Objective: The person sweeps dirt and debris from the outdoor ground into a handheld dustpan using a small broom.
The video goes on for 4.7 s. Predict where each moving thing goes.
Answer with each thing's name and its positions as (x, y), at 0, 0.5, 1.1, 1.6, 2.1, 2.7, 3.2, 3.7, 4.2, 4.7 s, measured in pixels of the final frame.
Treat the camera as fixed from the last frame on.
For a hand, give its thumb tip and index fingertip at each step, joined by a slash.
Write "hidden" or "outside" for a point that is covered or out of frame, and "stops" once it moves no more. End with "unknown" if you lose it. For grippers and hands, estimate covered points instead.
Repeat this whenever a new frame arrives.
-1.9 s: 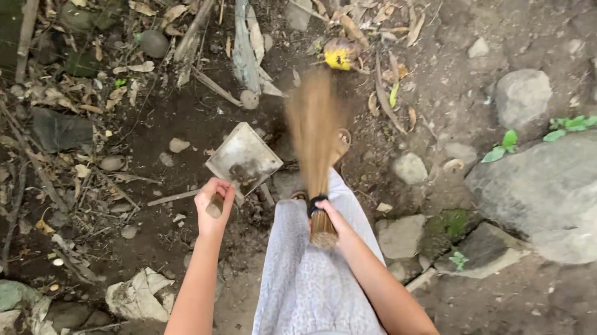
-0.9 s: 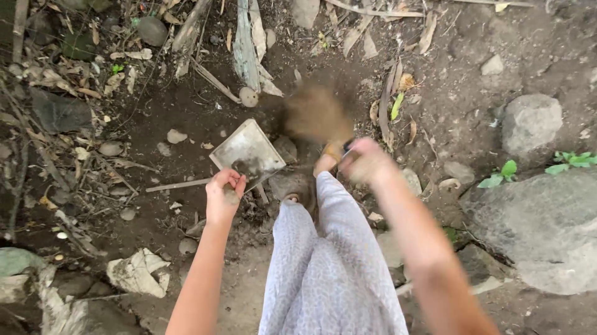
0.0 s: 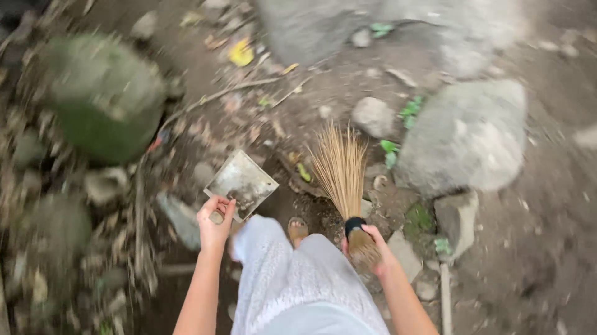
straw hand broom with black band: (347, 191) (314, 219) outside (269, 217) (298, 259) (329, 316) (252, 156) (293, 197) (298, 235) (219, 123)
metal dustpan with wooden handle: (241, 186) (263, 171) (250, 207) (240, 206) (251, 206) (248, 187) (229, 145) (215, 113) (232, 118) (202, 102)
left hand: (234, 201)/(228, 205) (235, 163)/(230, 162) (233, 182)/(226, 180) (225, 190)/(217, 189) (221, 198)/(214, 196) (226, 175)/(220, 174) (213, 136)/(207, 134) (198, 111)/(192, 111) (214, 123)/(209, 119) (200, 115)/(196, 110)
right hand: (364, 224)/(347, 232) (300, 246)/(290, 243) (326, 325)/(324, 318) (246, 271)/(244, 266) (257, 254)/(253, 255) (288, 332)/(282, 327) (225, 186)/(226, 186) (255, 203)/(251, 206) (264, 260)/(261, 264) (201, 161)/(206, 164)

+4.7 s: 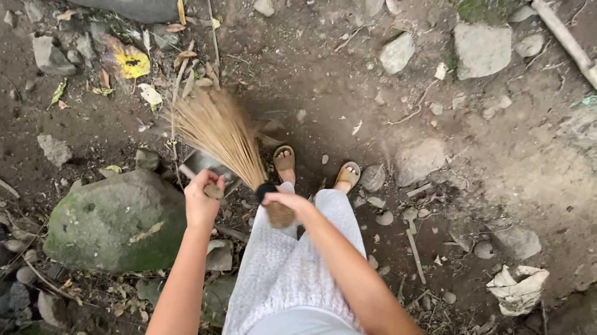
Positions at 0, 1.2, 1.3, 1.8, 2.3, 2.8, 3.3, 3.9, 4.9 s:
straw hand broom with black band: (233, 154) (402, 26) outside outside outside hidden hidden hidden hidden
metal dustpan with wooden handle: (207, 167) (203, 125) (209, 88) outside hidden hidden hidden hidden hidden
left hand: (222, 177)/(214, 180) (165, 72)/(157, 80) (149, 18)/(143, 30) outside unknown
right hand: (269, 198)/(271, 192) (405, 117)/(402, 110) (437, 82)/(417, 89) outside outside unknown

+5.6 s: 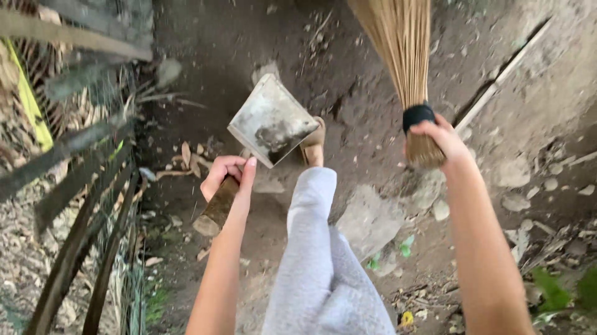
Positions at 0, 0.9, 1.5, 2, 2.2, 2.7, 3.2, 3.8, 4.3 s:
straw hand broom with black band: (406, 65) (319, 42) outside outside outside (257, 14) outside outside (262, 82)
metal dustpan with wooden handle: (271, 122) (252, 51) (225, 55) (229, 84) (229, 109) (234, 72) (235, 7) (215, 16) (255, 143)
left hand: (252, 158)/(243, 163) (246, 96)/(240, 103) (241, 96)/(240, 106) (246, 111)/(247, 120) (251, 124)/(252, 134) (260, 73)/(258, 83) (263, 19)/(260, 28) (250, 16)/(247, 29) (279, 143)/(283, 152)
right hand: (415, 128)/(419, 113) (329, 124)/(330, 130) outside outside outside outside outside outside (338, 91)/(326, 82)

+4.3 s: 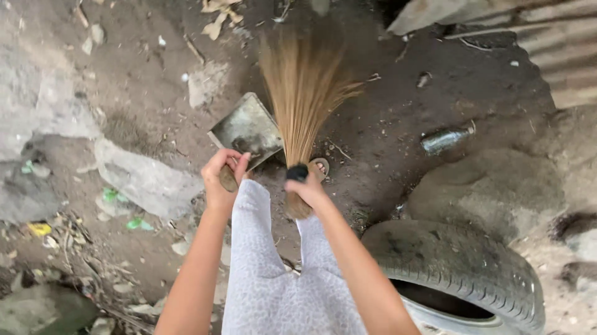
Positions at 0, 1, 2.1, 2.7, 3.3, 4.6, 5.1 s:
straw hand broom with black band: (300, 121) (218, 98) (142, 42) (73, 89) (70, 123) outside outside
metal dustpan with wooden handle: (246, 132) (135, 119) outside outside outside outside outside
left hand: (246, 155)/(239, 158) (107, 135)/(101, 141) outside (3, 165)/outside outside outside outside
right hand: (289, 187)/(297, 174) (249, 188)/(264, 165) (161, 107)/(182, 94) (81, 164)/(97, 153) (68, 183)/(89, 183) (10, 14)/(38, 12) outside/(27, 3)

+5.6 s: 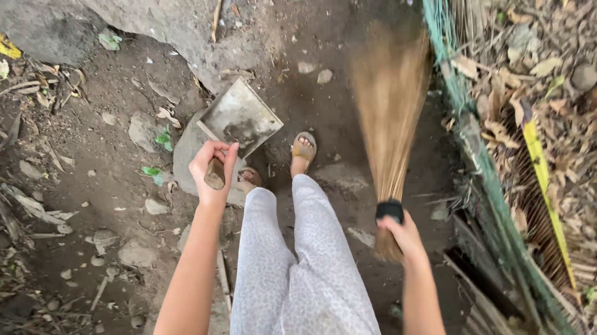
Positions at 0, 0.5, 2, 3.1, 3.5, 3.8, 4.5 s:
straw hand broom with black band: (390, 140) (359, 181) (236, 118) (254, 84) (217, 78) (209, 87) (142, 112)
metal dustpan with wooden handle: (240, 119) (219, 142) (83, 173) (116, 116) (116, 115) (105, 123) (83, 173)
left hand: (235, 145)/(227, 151) (201, 162)/(193, 167) (50, 216)/(49, 229) (115, 138)/(108, 146) (123, 140)/(117, 148) (104, 150)/(104, 158) (80, 211)/(85, 220)
right hand: (381, 221)/(387, 208) (337, 250)/(345, 241) (236, 159)/(235, 167) (315, 143)/(319, 128) (227, 141)/(232, 140) (258, 150)/(260, 143) (212, 143)/(219, 139)

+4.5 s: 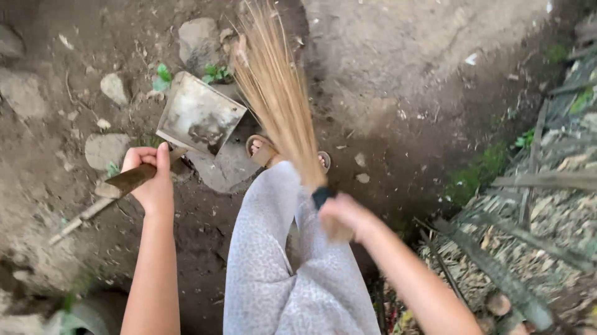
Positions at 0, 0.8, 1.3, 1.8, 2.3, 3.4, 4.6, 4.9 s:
straw hand broom with black band: (289, 121) (285, 62) (254, 61) (245, 49) (303, 23) outside outside outside
metal dustpan with wooden handle: (201, 115) (149, 103) (169, 101) (173, 100) (180, 81) outside outside outside
left hand: (163, 144)/(158, 155) (157, 137)/(155, 148) (186, 132)/(183, 141) (183, 131)/(183, 141) (191, 101)/(189, 111) (99, 7)/(102, 22) outside/(108, 5) outside
right hand: (321, 211)/(320, 205) (320, 59)/(322, 68) (290, 64)/(299, 75) (279, 45)/(284, 53) (339, 6)/(344, 13) outside outside outside

